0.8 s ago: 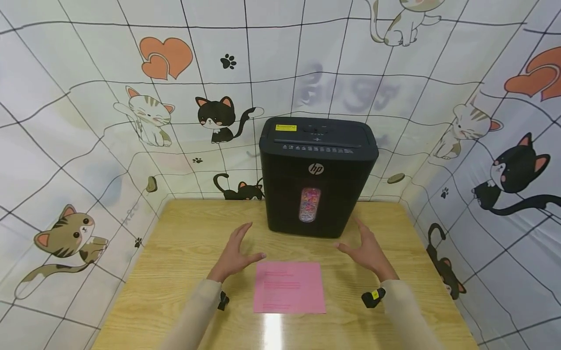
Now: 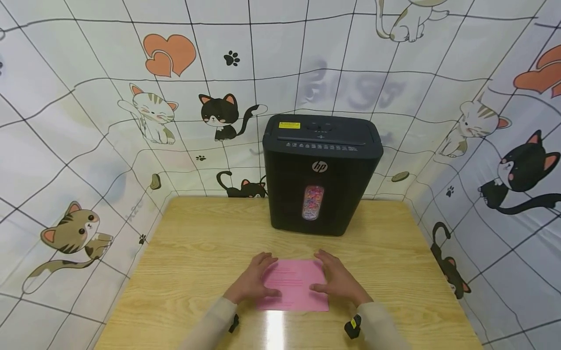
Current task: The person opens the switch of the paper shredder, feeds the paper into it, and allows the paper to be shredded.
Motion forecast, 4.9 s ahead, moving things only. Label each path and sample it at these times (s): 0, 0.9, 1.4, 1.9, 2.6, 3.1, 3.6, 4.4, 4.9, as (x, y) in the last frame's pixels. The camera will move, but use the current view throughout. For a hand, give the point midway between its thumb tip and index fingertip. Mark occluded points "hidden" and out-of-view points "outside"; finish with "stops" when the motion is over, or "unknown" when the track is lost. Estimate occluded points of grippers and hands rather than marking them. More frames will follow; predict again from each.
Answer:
pink sheet of paper: (294, 284) (292, 284) (293, 284) (295, 285) (291, 281) (293, 269) (295, 257) (299, 237) (302, 223)
left hand: (281, 277) (283, 286) (283, 287) (282, 286) (269, 267) (269, 261) (273, 250) (275, 228) (277, 214)
right hand: (316, 271) (312, 284) (311, 282) (318, 269) (320, 267) (325, 257) (329, 247) (334, 228) (338, 216)

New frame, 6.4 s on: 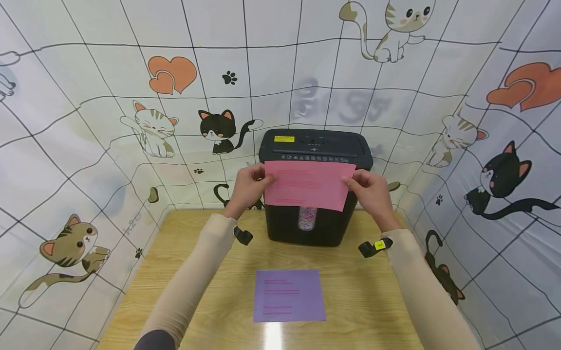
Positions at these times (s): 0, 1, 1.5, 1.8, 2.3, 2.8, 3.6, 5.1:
pink sheet of paper: (308, 185) (315, 153) (320, 135) (322, 130) (318, 129) (318, 132) (317, 135) (316, 136)
left hand: (278, 176) (283, 142) (288, 125) (291, 120) (289, 120) (290, 124) (290, 130) (288, 133)
right hand: (347, 179) (357, 146) (364, 128) (364, 121) (359, 120) (357, 125) (355, 132) (353, 135)

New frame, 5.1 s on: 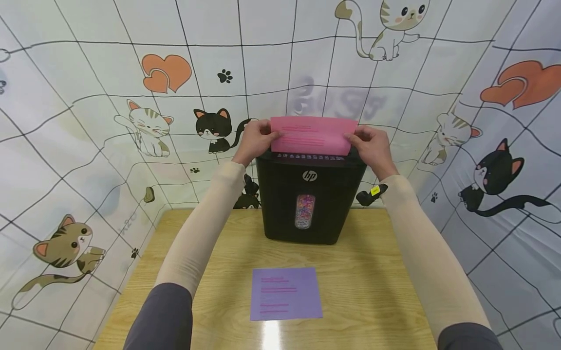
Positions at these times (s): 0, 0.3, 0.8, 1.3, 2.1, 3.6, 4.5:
pink sheet of paper: (312, 135) (311, 135) (313, 138) (312, 142) (308, 149) hidden hidden
left hand: (284, 132) (284, 132) (285, 136) (286, 133) (280, 131) (256, 205) (261, 248)
right hand: (349, 133) (349, 132) (350, 138) (347, 138) (343, 142) (363, 198) (336, 236)

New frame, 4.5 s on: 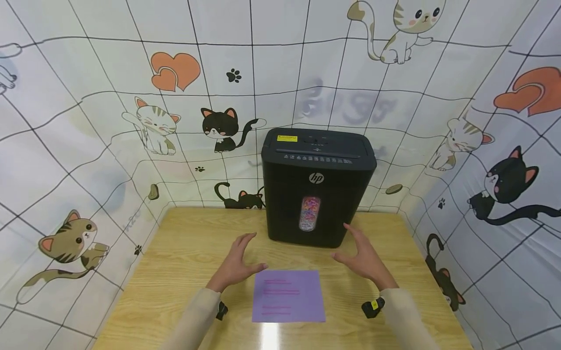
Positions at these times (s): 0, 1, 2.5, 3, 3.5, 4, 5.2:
left hand: (265, 250) (276, 292) (276, 302) (276, 303) (276, 305) (277, 302) (267, 269)
right hand: (342, 239) (310, 284) (307, 296) (307, 296) (308, 295) (306, 295) (320, 274)

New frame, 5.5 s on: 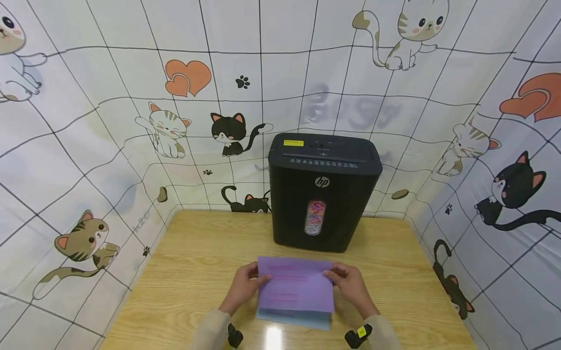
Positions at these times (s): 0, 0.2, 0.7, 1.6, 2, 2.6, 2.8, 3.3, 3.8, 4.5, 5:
purple sheet of paper: (295, 285) (297, 282) (300, 271) (303, 234) (303, 218) (308, 196) (310, 190) (318, 173) (324, 159) (328, 138) (331, 132)
left hand: (274, 271) (274, 273) (278, 262) (279, 225) (277, 209) (280, 189) (282, 183) (289, 165) (294, 152) (298, 129) (303, 122)
right hand: (329, 274) (330, 271) (334, 261) (340, 230) (342, 214) (348, 192) (350, 187) (360, 170) (366, 153) (370, 131) (371, 125)

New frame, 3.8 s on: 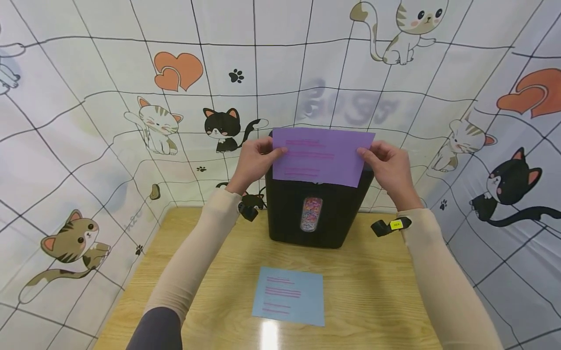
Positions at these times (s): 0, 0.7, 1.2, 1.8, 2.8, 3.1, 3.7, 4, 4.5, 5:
purple sheet of paper: (320, 157) (324, 134) (327, 128) (324, 130) (324, 135) (324, 136) stops
left hand: (290, 149) (294, 125) (299, 118) (297, 122) (297, 130) (297, 131) (297, 134) stops
right hand: (362, 150) (367, 127) (368, 121) (364, 123) (363, 133) (362, 135) (362, 137) stops

